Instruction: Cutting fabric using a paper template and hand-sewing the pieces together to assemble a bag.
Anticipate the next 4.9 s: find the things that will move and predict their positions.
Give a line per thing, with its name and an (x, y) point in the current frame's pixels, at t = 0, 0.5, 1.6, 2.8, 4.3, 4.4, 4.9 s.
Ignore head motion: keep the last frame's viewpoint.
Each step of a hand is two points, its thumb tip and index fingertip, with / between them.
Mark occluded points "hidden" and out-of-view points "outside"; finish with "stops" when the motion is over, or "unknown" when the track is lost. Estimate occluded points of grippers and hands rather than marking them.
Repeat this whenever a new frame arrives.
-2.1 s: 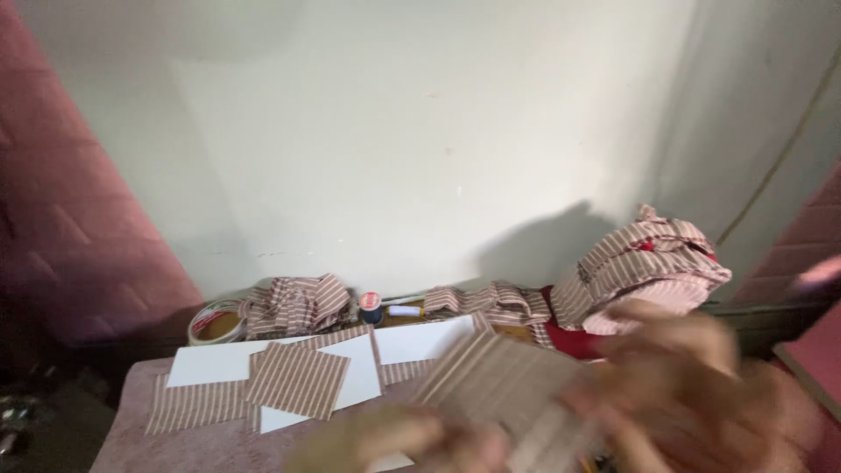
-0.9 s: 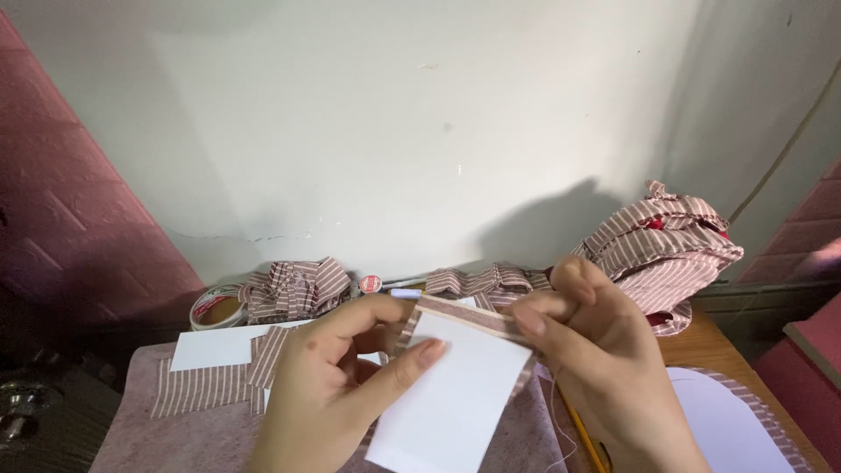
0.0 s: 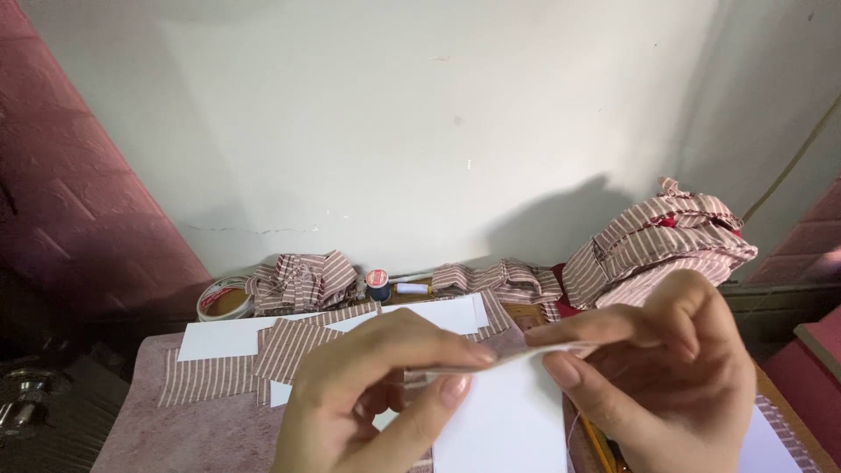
striped fabric piece with white paper backing: (499, 410) (517, 419) (509, 380) (489, 409) (458, 361) (455, 357) (473, 379)
sewing needle with white thread: (573, 427) (607, 397) (586, 414) (567, 420) (585, 295) (583, 288) (537, 356)
left hand: (468, 380)/(485, 365) (463, 392)/(494, 425) (520, 384)/(525, 331) (495, 346)/(490, 344) (461, 308)/(450, 298) (456, 304)/(444, 298) (486, 346)/(479, 330)
right hand: (559, 367)/(667, 357) (578, 404)/(675, 371) (561, 309)/(659, 322) (546, 357)/(629, 341) (603, 312)/(551, 291) (604, 309)/(553, 275) (546, 375)/(529, 371)

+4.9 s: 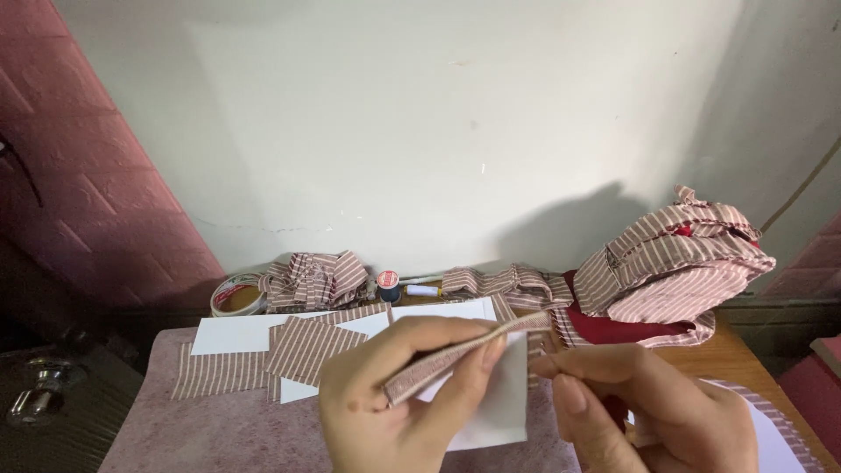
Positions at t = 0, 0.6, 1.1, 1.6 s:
striped fabric piece with white paper backing: (486, 381) (513, 402) (554, 380) (550, 393)
sewing needle with white thread: (549, 361) (554, 367) (564, 378) hidden
left hand: (500, 349)/(493, 332) (526, 390)/(528, 360) (555, 430)/(555, 380) (561, 400)/(554, 375)
right hand: (559, 380)/(541, 376) (565, 398)/(542, 385) (564, 398)/(540, 388) (558, 393)/(531, 395)

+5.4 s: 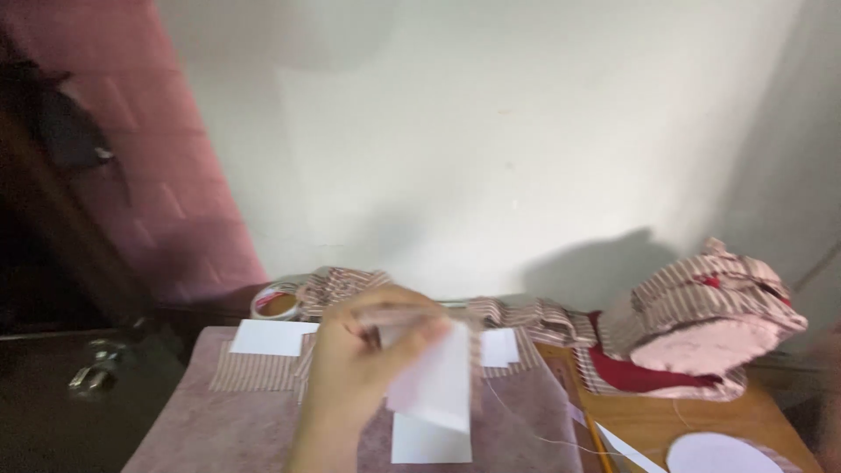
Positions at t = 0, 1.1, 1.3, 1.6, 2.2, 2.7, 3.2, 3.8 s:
striped fabric piece with white paper backing: (431, 371) hidden hidden (476, 447) (502, 441) (513, 436) (527, 438) (526, 427)
sewing needle with white thread: hidden (628, 472) (616, 470) (595, 471) (585, 437) hidden hidden hidden
left hand: (443, 326)/(438, 316) (524, 440)/outside (535, 430)/outside (541, 460)/(562, 466) (571, 439)/(555, 419) (577, 431)/(564, 416) (558, 410)/(552, 400) (546, 392)/(546, 380)
right hand: (788, 365)/(773, 359) (607, 462)/outside outside outside/(609, 458) outside/(601, 416) outside/(596, 414) (575, 402)/(566, 394) (573, 377)/(569, 365)

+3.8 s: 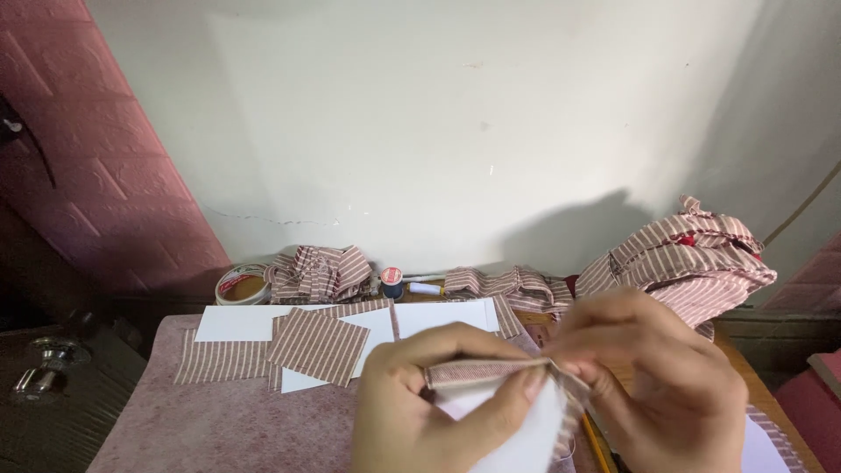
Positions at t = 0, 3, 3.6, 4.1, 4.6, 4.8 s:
striped fabric piece with white paper backing: (515, 414) (509, 440) (523, 446) (562, 416) (561, 424) (567, 407)
sewing needle with white thread: hidden (561, 415) (567, 433) (568, 427) hidden hidden
left hand: (537, 376)/(536, 363) (526, 424)/(520, 397) (542, 451)/(544, 417) (533, 463)/(552, 410) (538, 455)/(553, 426) (561, 440)/(567, 408)
right hand: (564, 356)/(559, 343) (536, 445)/(533, 451) (621, 415)/(585, 419) (599, 422)/(580, 417) unknown

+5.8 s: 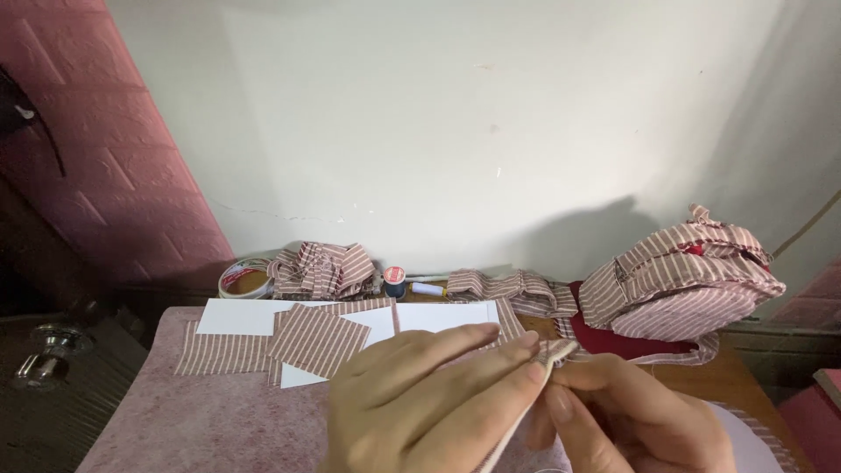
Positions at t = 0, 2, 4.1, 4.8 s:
striped fabric piece with white paper backing: (536, 374) (388, 332) (484, 412) (522, 423)
left hand: (541, 361)/(540, 367) (400, 290)/(386, 279) (507, 389)/(499, 372) (558, 417)/(551, 394)

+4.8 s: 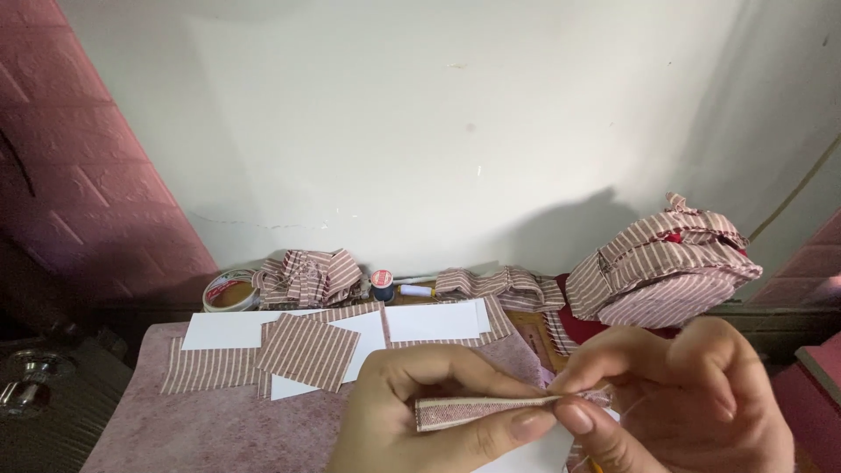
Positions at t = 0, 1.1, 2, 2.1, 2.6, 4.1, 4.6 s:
striped fabric piece with white paper backing: (513, 427) (509, 412) (498, 414) (500, 417) (487, 417) (498, 416) (558, 425)
sewing needle with white thread: (618, 418) (732, 349) (719, 362) (729, 362) (718, 370) (737, 369) (640, 418)
left hand: (547, 419)/(539, 396) (519, 360)/(522, 344) (511, 366)/(514, 344) (511, 368)/(513, 363) (521, 390)/(510, 375) (513, 379)/(514, 363) (530, 472)/(570, 458)
right hand: (581, 416)/(690, 402) (562, 363)/(669, 373) (546, 370)/(657, 385) (552, 369)/(665, 385) (548, 385)/(658, 392) (555, 380)/(671, 389) (693, 347)/(676, 400)

